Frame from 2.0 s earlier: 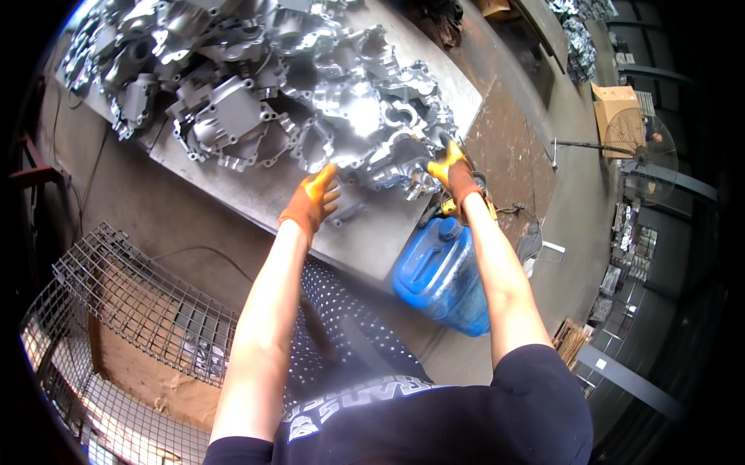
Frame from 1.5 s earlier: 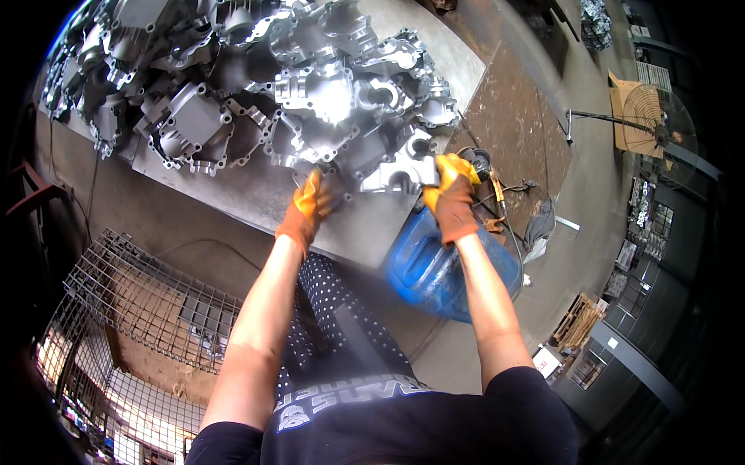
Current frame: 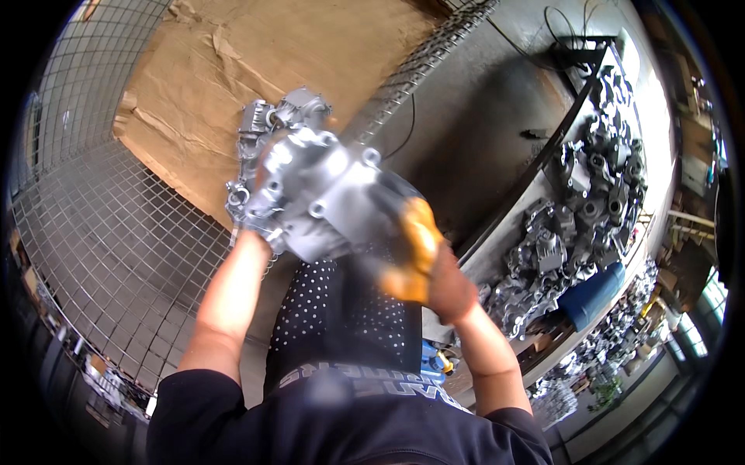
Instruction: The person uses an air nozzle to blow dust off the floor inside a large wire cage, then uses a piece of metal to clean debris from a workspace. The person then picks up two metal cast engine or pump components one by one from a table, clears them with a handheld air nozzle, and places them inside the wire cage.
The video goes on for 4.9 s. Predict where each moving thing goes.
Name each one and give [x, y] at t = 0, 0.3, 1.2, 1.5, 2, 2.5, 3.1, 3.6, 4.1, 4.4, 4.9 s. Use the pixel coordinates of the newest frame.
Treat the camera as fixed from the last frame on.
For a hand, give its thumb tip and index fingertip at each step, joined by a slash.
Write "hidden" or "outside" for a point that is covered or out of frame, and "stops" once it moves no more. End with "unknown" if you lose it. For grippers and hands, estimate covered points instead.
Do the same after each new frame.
silver cast engine housing: [326, 198] [251, 140] [380, 154] hidden hidden hidden hidden hidden hidden hidden hidden
silver cast engine housing: hidden hidden hidden [507, 305] [518, 299] [525, 314] [525, 310] [503, 309] [300, 196] [289, 150] [291, 153]
left hand: [287, 148]/[312, 135] [231, 136]/[255, 128] [234, 75]/[227, 66] [483, 144]/[491, 133] [521, 287]/[512, 283] [535, 286]/[526, 282] [545, 285]/[535, 292] [503, 267]/[511, 263] [283, 215]/[278, 162] [261, 165]/[257, 144] [289, 161]/[276, 139]
right hand: [374, 256]/[379, 195] [269, 166]/[279, 149] [446, 211]/[425, 190] [474, 326]/[474, 321] [509, 304]/[513, 305] [539, 335]/[537, 329] [531, 368]/[532, 354] [532, 296]/[558, 272] [315, 200]/[325, 148] [291, 136]/[308, 100] [438, 285]/[443, 277]

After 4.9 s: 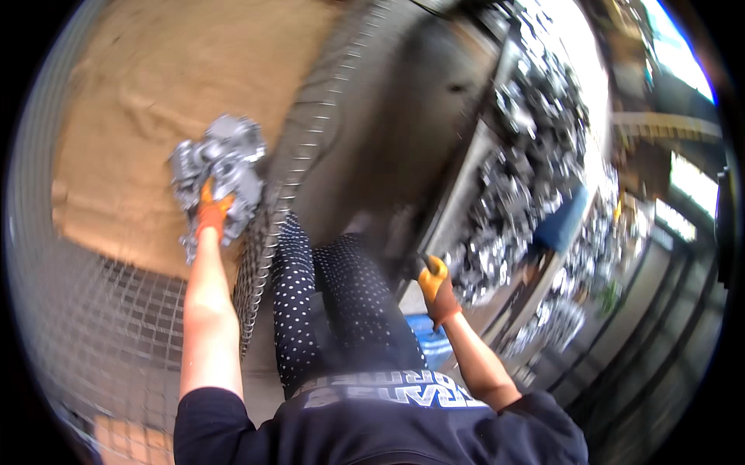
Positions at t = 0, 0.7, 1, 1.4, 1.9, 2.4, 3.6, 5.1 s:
silver cast engine housing: hidden [488, 255] [486, 253] [515, 265] [476, 268] [357, 296] [228, 246] hidden
left hand: [231, 196]/[211, 177] [431, 163]/[438, 144] [494, 242]/[489, 233] [490, 235]/[476, 225] [467, 267]/[461, 240] [308, 318]/[337, 280] [232, 274]/[230, 271] [473, 233]/[462, 216]
right hand: [420, 269]/[422, 258] [461, 299]/[468, 292] [476, 264]/[474, 262] [508, 279]/[511, 272] [508, 340]/[513, 327] [390, 290]/[381, 230] [253, 224]/[259, 224] [445, 271]/[436, 278]

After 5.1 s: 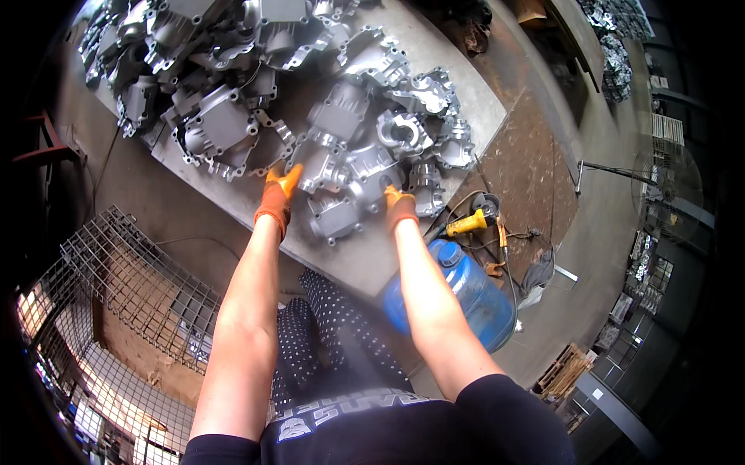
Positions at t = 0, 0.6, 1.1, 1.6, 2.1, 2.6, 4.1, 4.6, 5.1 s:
silver cast engine housing: [346, 172] [347, 180] [331, 191] [195, 342] [233, 387] [246, 376] hidden hidden hidden
silver cast engine housing: [341, 216] [341, 216] [341, 216] [341, 216] [341, 216] [341, 216] [352, 198] [358, 209] [326, 247]
left hand: [300, 165]/[285, 161] [321, 196]/[314, 197] [305, 222]/[302, 209] [206, 371]/[204, 354] [245, 400]/[241, 393] [259, 381]/[257, 376] [337, 227]/[320, 221] [325, 227]/[314, 225] [280, 256]/[293, 262]
right hand: [379, 189]/[392, 195] [401, 189]/[398, 191] [332, 236]/[331, 237] [317, 303]/[323, 297] [311, 321]/[316, 306] [319, 325]/[327, 316] [376, 174]/[401, 153] [392, 178]/[395, 170] [371, 214]/[366, 209]

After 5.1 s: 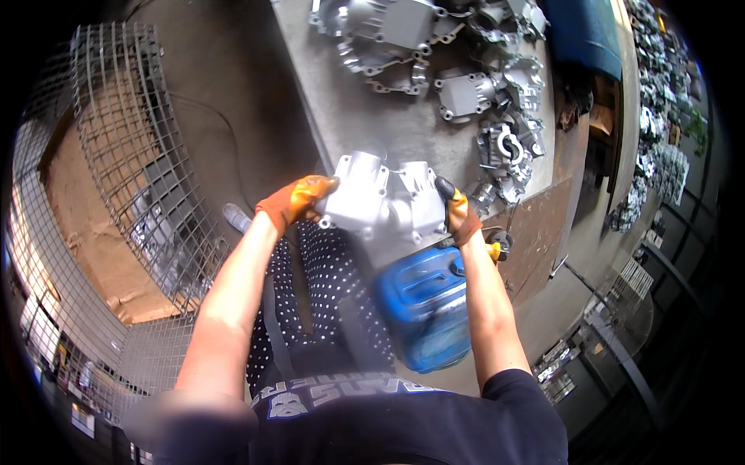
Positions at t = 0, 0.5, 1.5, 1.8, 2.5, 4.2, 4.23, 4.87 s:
silver cast engine housing: [384, 198] [218, 250] [190, 306] [162, 281] hidden hidden hidden hidden
silver cast engine housing: [506, 149] [506, 149] [506, 149] [506, 149] [506, 149] [152, 290] [156, 287] [198, 277]
left hand: [338, 178]/[342, 193] [200, 267]/[196, 239] [188, 308]/[179, 302] [185, 301]/[166, 278] [125, 253]/[108, 248] [153, 321]/[147, 311] [157, 319]/[152, 310] [216, 305]/[208, 304]
right hand: [436, 193]/[429, 185] [228, 265]/[210, 248] [160, 298]/[145, 285] [263, 294]/[262, 266] [470, 208]/[493, 201] [139, 311]/[125, 284] [145, 309]/[130, 283] [264, 285]/[263, 259]

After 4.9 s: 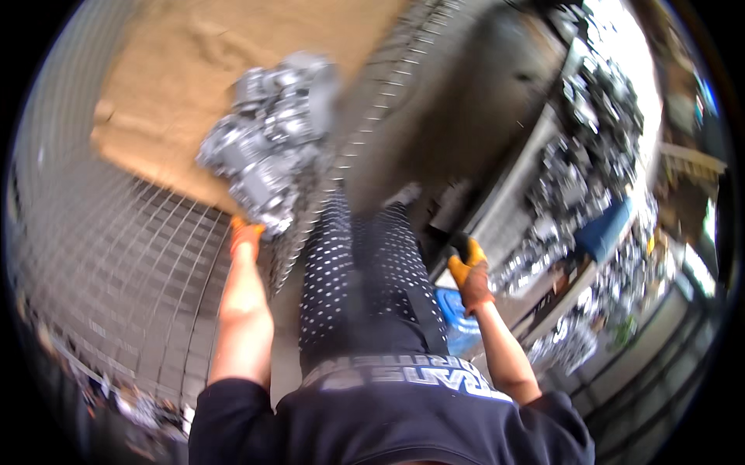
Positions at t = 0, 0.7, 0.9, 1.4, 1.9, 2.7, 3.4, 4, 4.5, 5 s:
silver cast engine housing: hidden [497, 263] [487, 257] [498, 266] [510, 259] [496, 241] [305, 66] [263, 35] [260, 28] [260, 28]
left hand: [260, 223]/[240, 213] [474, 147]/[484, 123] [520, 213]/[525, 201] [508, 247]/[513, 249] [495, 238]/[493, 229] [506, 237]/[485, 226] [262, 92]/[268, 80] [255, 37]/[254, 49] [266, 69]/[240, 66] [544, 127]/[542, 99]
right hand: [451, 255]/[459, 237] [470, 290]/[468, 289] [454, 287]/[454, 279] [470, 285]/[465, 284] [503, 271]/[511, 270] [486, 258]/[486, 251] [441, 71]/[456, 53] [402, 64]/[429, 65] [373, 45]/[396, 51] [543, 198]/[541, 201]

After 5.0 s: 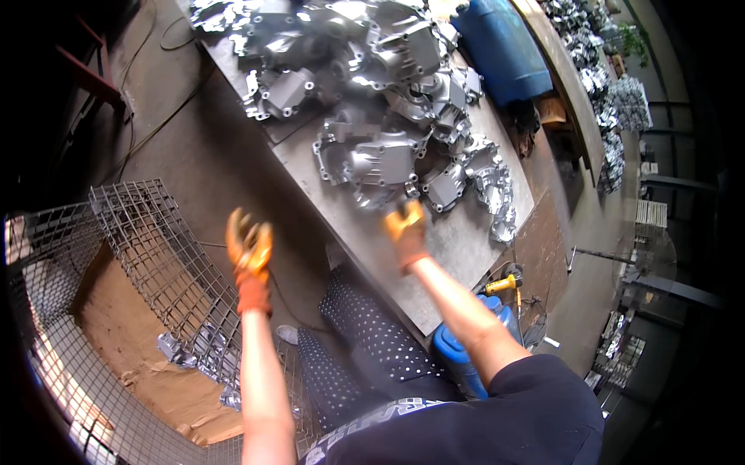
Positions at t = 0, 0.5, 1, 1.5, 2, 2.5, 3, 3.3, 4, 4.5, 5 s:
silver cast engine housing: [384, 163] [383, 163] [320, 226] [135, 337] [185, 309] hidden hidden hidden hidden [142, 290] hidden
silver cast engine housing: hidden hidden hidden hidden hidden hidden [396, 49] [402, 52] [393, 34] [379, 43] [120, 321]
left hand: [266, 229]/[237, 211] [361, 169]/[354, 165] [300, 231]/[284, 212] [146, 362]/[143, 354] [183, 321]/[186, 319] [146, 331]/[149, 338] [251, 136]/[227, 119] [364, 51]/[343, 45] [392, 49]/[353, 48] [376, 78]/[346, 54] [137, 337]/[133, 318]
right hand: [386, 211]/[393, 208] [398, 175]/[391, 154] [352, 231]/[348, 209] [125, 313]/[118, 295] [167, 312]/[159, 304] [169, 317]/[165, 309] [422, 66]/[427, 66] [422, 47]/[438, 41] [400, 31]/[405, 13] [399, 41]/[410, 19] [115, 313]/[108, 282]

